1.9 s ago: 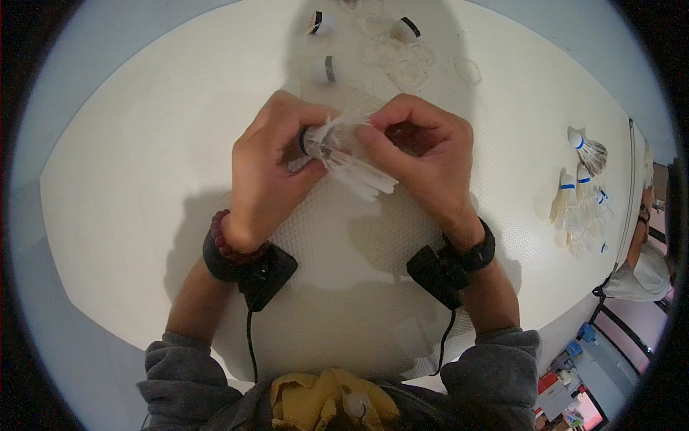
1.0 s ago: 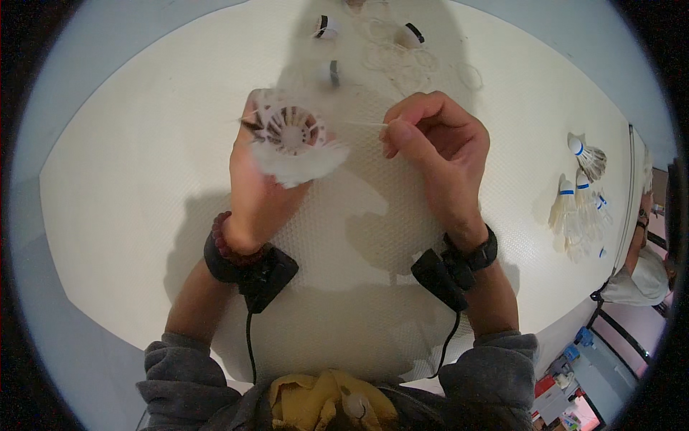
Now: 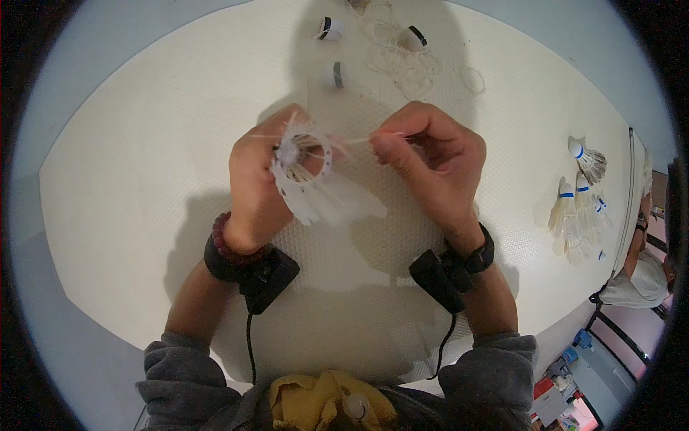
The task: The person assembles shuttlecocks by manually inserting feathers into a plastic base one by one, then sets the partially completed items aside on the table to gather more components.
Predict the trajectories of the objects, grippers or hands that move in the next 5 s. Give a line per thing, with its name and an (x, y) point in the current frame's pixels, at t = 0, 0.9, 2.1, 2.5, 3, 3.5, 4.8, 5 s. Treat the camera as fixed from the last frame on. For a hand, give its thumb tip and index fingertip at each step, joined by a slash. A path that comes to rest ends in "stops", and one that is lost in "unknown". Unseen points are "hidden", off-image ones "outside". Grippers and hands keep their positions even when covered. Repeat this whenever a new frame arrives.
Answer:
white shuttlecock with blue band: (312, 172) (350, 142) (343, 156) (328, 161) (326, 164) (327, 163) (330, 172) (338, 172)
thin white feather: (366, 140) (378, 120) (363, 124) (355, 137) (356, 139) (350, 135) (339, 138) (349, 135)
left hand: (321, 144)/(317, 128) (324, 158)/(345, 105) (340, 159)/(336, 124) (331, 155)/(333, 127) (327, 157)/(332, 133) (328, 158)/(332, 127) (312, 165)/(312, 139) (324, 168)/(326, 141)
right hand: (373, 144)/(381, 145) (394, 127)/(408, 122) (380, 135)/(386, 125) (371, 143)/(376, 139) (364, 144)/(380, 138) (358, 146)/(372, 140) (343, 150)/(351, 145) (350, 146)/(356, 134)

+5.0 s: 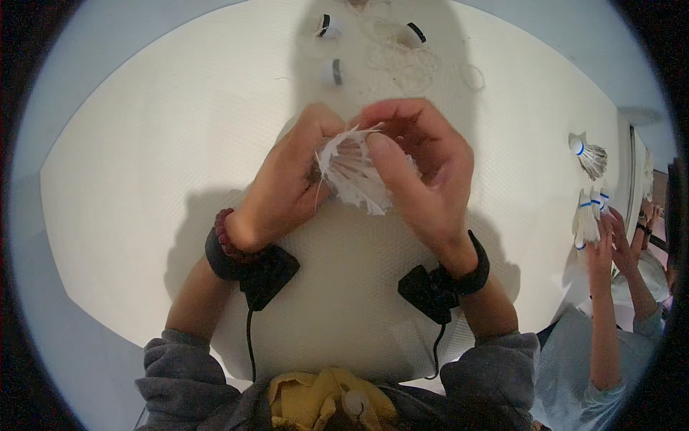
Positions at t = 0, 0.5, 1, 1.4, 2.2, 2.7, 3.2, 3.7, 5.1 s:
white shuttlecock with blue band: (353, 167) (357, 158) (357, 177) (360, 175) (350, 179) (366, 177) (369, 186) (367, 191) (356, 185)
thin white feather: (366, 130) (368, 126) (370, 139) (373, 136) (366, 148) (384, 147) (386, 162) (386, 165) (422, 146)
left hand: (339, 163)/(342, 137) (349, 171)/(354, 135) (346, 167)/(342, 144) (348, 173)/(348, 147) (341, 176)/(342, 147) (361, 203)/(359, 170) (352, 189)/(357, 154) (342, 192)/(348, 160) (349, 194)/(351, 160)
right hand: (368, 141)/(373, 130) (382, 132)/(380, 121) (369, 154)/(371, 148) (370, 156)/(372, 149) (364, 159)/(373, 153) (392, 158)/(383, 147) (392, 170)/(397, 161) (391, 174)/(396, 169) (433, 150)/(440, 144)

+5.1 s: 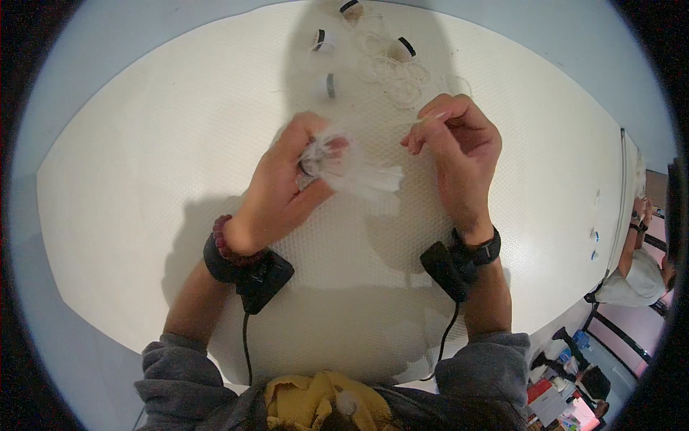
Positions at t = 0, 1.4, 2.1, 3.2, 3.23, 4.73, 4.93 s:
white shuttlecock with blue band: (342, 164) (294, 156) (354, 175) (349, 175) (349, 175) (344, 170) (335, 173)
thin white feather: (411, 122) (370, 141) (377, 138) (363, 142) stops
left hand: (336, 173)/(338, 137) (333, 163)/(324, 154) (346, 198)/(350, 146) (337, 180)/(342, 146) (337, 180)/(342, 147) (324, 181)/(342, 135) (322, 167)/(337, 130)
right hand: (423, 125)/(430, 120) (398, 130)/(383, 124) (390, 147)/(395, 136) (372, 145)/(374, 137) (375, 142)/(377, 136) (379, 145)/(388, 140) (372, 149)/(374, 136)

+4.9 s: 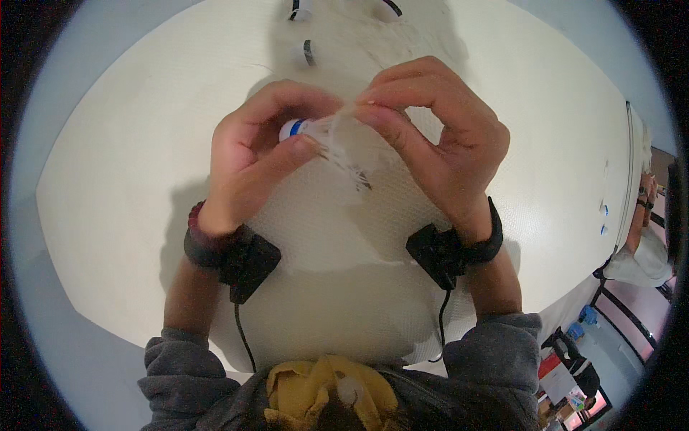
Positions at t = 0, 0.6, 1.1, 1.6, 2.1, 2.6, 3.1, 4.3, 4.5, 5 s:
white shuttlecock with blue band: (325, 142) (319, 105) (331, 93) (338, 99) (338, 99) (343, 110) (315, 116) (326, 99) (331, 104) (324, 100)
thin white feather: (354, 107) (350, 108) (349, 110) (347, 116) (351, 114) (353, 124) (320, 133) (338, 118) (342, 120) (379, 93)
left hand: (310, 137)/(325, 97) (315, 137)/(290, 84) (307, 119)/(305, 83) (309, 126)/(307, 88) (306, 127)/(304, 90) (319, 143)/(314, 95) (289, 149)/(283, 103) (303, 124)/(296, 89) (310, 128)/(303, 94) (306, 107)/(303, 83)
right hand: (364, 114)/(365, 100) (352, 111)/(368, 97) (360, 109)/(373, 106) (344, 128)/(368, 121) (363, 126)/(375, 115) (361, 134)/(374, 127) (325, 140)/(343, 134) (346, 125)/(351, 112) (342, 128)/(359, 118) (393, 69)/(385, 99)

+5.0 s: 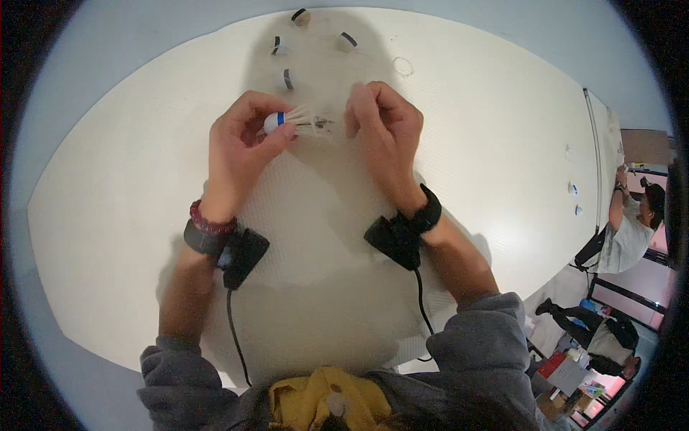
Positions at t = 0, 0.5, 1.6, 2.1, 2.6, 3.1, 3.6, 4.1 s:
white shuttlecock with blue band: (304, 122) (343, 199) (305, 262) (299, 269) (316, 279) (332, 281) (323, 292) (294, 271)
thin white feather: (347, 112) hidden (349, 261) (315, 277) (321, 276) (326, 282) (324, 286) (336, 272)
left hand: (289, 128)/(287, 109) (296, 191)/(322, 183) (295, 244)/(321, 240) (305, 255)/(319, 240) (302, 249)/(324, 243) (309, 255)/(326, 223) (306, 251)/(325, 254) (268, 251)/(297, 251)
right hand: (355, 92)/(351, 117) (392, 195)/(375, 165) (333, 274)/(323, 254) (312, 291)/(312, 276) (329, 281)/(332, 277) (335, 286)/(337, 278) (332, 288)/(335, 288) (351, 275)/(359, 274)

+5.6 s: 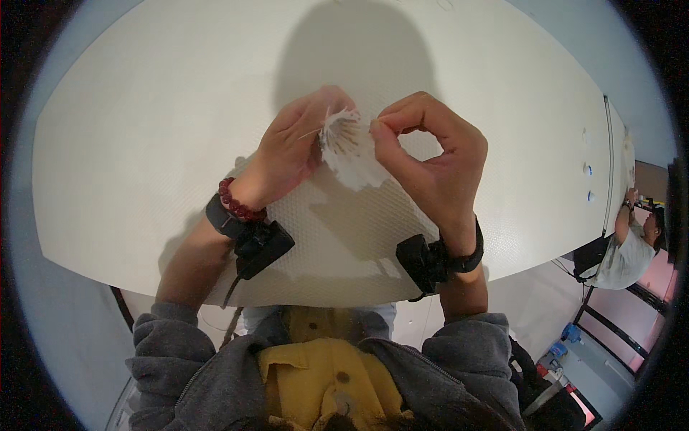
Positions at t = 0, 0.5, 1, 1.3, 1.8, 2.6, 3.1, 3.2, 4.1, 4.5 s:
white shuttlecock with blue band: (349, 147) (354, 149) (353, 157) (354, 155) (361, 147) (315, 159) (322, 155) (326, 157) (341, 118) (333, 106)
thin white feather: (368, 122) (372, 125) (374, 129) (370, 129) (377, 123) (350, 133) (355, 136) (357, 134) hidden hidden
left hand: (324, 98)/(346, 121) (321, 94)/(356, 123) (329, 114)/(350, 131) (326, 110)/(344, 130) (327, 105)/(351, 115) (317, 106)/(340, 138) (318, 120)/(345, 112) (316, 116)/(352, 111) (361, 147)/(362, 134) (347, 131)/(350, 143)
right hand: (379, 133)/(387, 129) (382, 134)/(392, 133) (378, 142)/(394, 143) (377, 140)/(393, 143) (382, 126)/(382, 122) (363, 139)/(355, 121) (354, 151)/(346, 131) (354, 146)/(349, 132) (394, 112)/(388, 107) (369, 126)/(369, 96)

